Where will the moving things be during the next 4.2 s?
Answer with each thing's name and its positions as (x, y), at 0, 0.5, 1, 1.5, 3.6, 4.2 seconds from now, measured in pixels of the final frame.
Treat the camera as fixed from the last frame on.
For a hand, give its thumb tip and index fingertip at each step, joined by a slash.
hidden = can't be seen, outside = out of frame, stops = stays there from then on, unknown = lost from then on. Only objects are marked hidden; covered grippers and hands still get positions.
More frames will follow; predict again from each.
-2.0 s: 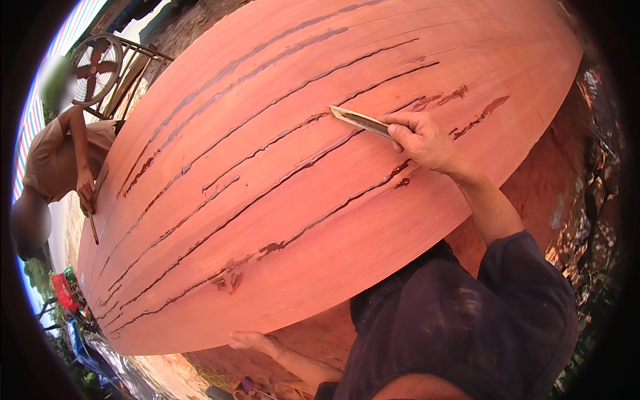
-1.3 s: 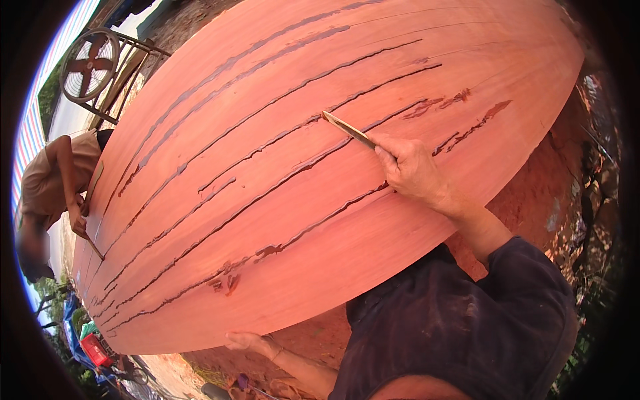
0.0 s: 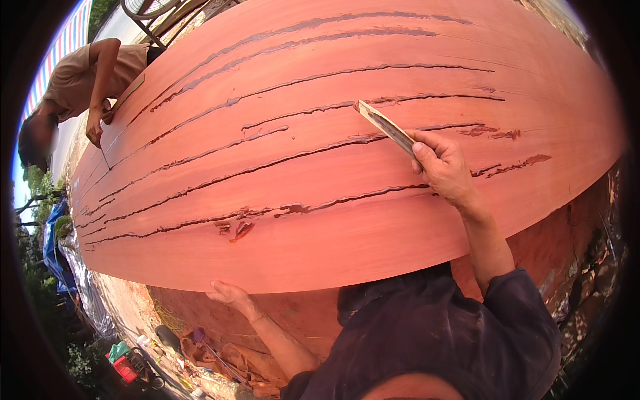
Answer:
split bamboo spatula: (387, 127) (392, 124) (339, 139) (279, 129) (483, 100) (500, 94)
left hand: (211, 281)/(204, 281) (212, 282)/(205, 282) (214, 283)/(207, 285) (217, 283)/(208, 286) (236, 287)/(233, 288) unknown
right hand: (417, 143)/(402, 133) (417, 139)/(406, 132) (370, 147)/(358, 141) (307, 127)/(300, 126) (508, 122)/(500, 107) (521, 105)/(514, 98)

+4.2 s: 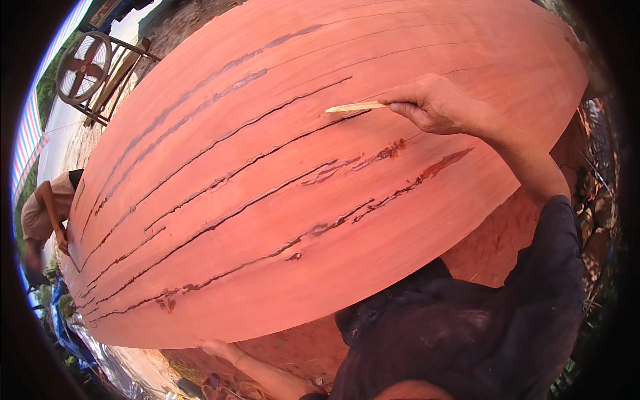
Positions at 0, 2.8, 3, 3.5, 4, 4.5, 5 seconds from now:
split bamboo spatula: (358, 106) (344, 107) (345, 106) (369, 96) (369, 101) (368, 101) (326, 76)
right hand: (394, 106)/(384, 101) (395, 96)/(367, 96) (393, 93)/(369, 95) (405, 92)/(393, 88) (404, 99)/(395, 95) (406, 98)/(399, 94) (361, 72)/(348, 72)

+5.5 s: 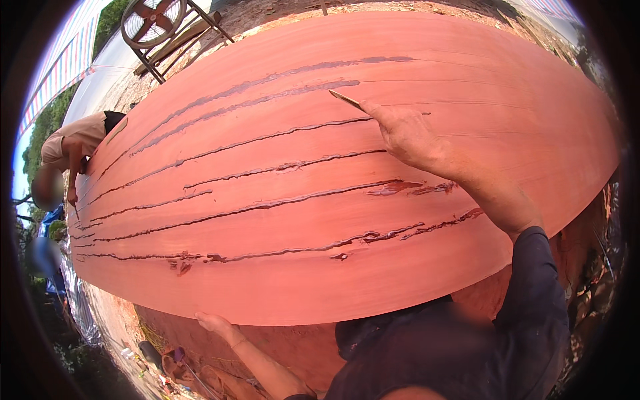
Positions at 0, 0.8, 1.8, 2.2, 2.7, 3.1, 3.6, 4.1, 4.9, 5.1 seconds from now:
split bamboo spatula: (349, 101) (262, 112) (267, 110) (248, 113) (286, 106) (313, 98) (343, 97) (361, 96) (385, 100) (405, 97)
right hand: (389, 121)/(368, 102) (291, 146)/(277, 118) (286, 143)/(279, 116) (267, 141)/(262, 117) (301, 140)/(296, 114) (328, 132)/(323, 107) (357, 130)/(350, 104) (378, 126)/(369, 102) (404, 117)/(392, 100) (423, 115)/(410, 96)

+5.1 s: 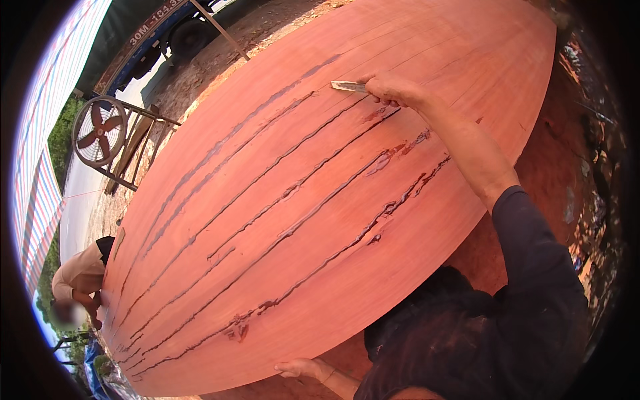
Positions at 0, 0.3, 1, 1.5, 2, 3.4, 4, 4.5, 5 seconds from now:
split bamboo spatula: (351, 87) (329, 99) (332, 95) (337, 91) (328, 92) (323, 86) (324, 81) (314, 89) (296, 99)
right hand: (373, 92)/(355, 84) (359, 105)/(337, 94) (360, 105)/(344, 92) (359, 99)/(344, 90) (356, 98)/(341, 93) (346, 85)/(336, 84) (343, 70)/(334, 72) (333, 74)/(324, 77) (313, 82)/(305, 86)

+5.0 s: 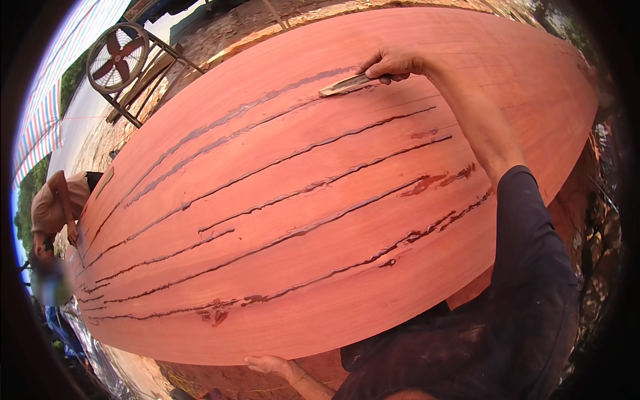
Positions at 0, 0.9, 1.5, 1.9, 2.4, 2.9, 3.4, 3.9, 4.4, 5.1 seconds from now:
split bamboo spatula: (345, 85) (306, 76) (413, 86) (400, 84) (394, 88) (398, 86) (402, 85) (393, 96) (395, 87) (398, 93)
right hand: (370, 75)/(358, 75) (337, 70)/(326, 71) (440, 88)/(428, 86) (425, 86)/(414, 83) (423, 95)/(412, 88) (429, 98)/(420, 92) (427, 101)/(418, 91) (419, 115)/(403, 100) (421, 105)/(410, 95) (419, 116)/(410, 100)

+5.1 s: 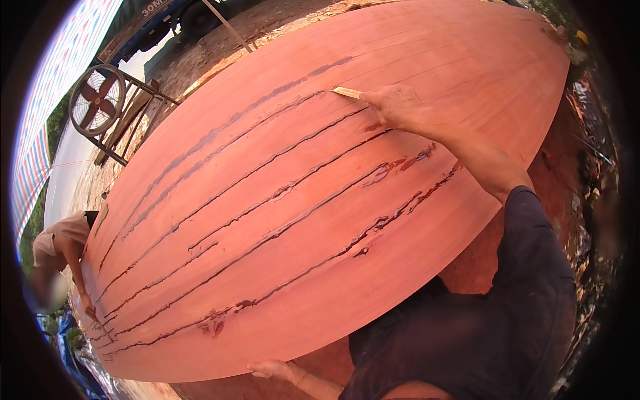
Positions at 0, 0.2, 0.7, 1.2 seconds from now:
right hand: (372, 110)/(362, 97) (373, 97)/(363, 90) (369, 97)/(361, 92) (374, 95)/(362, 89)

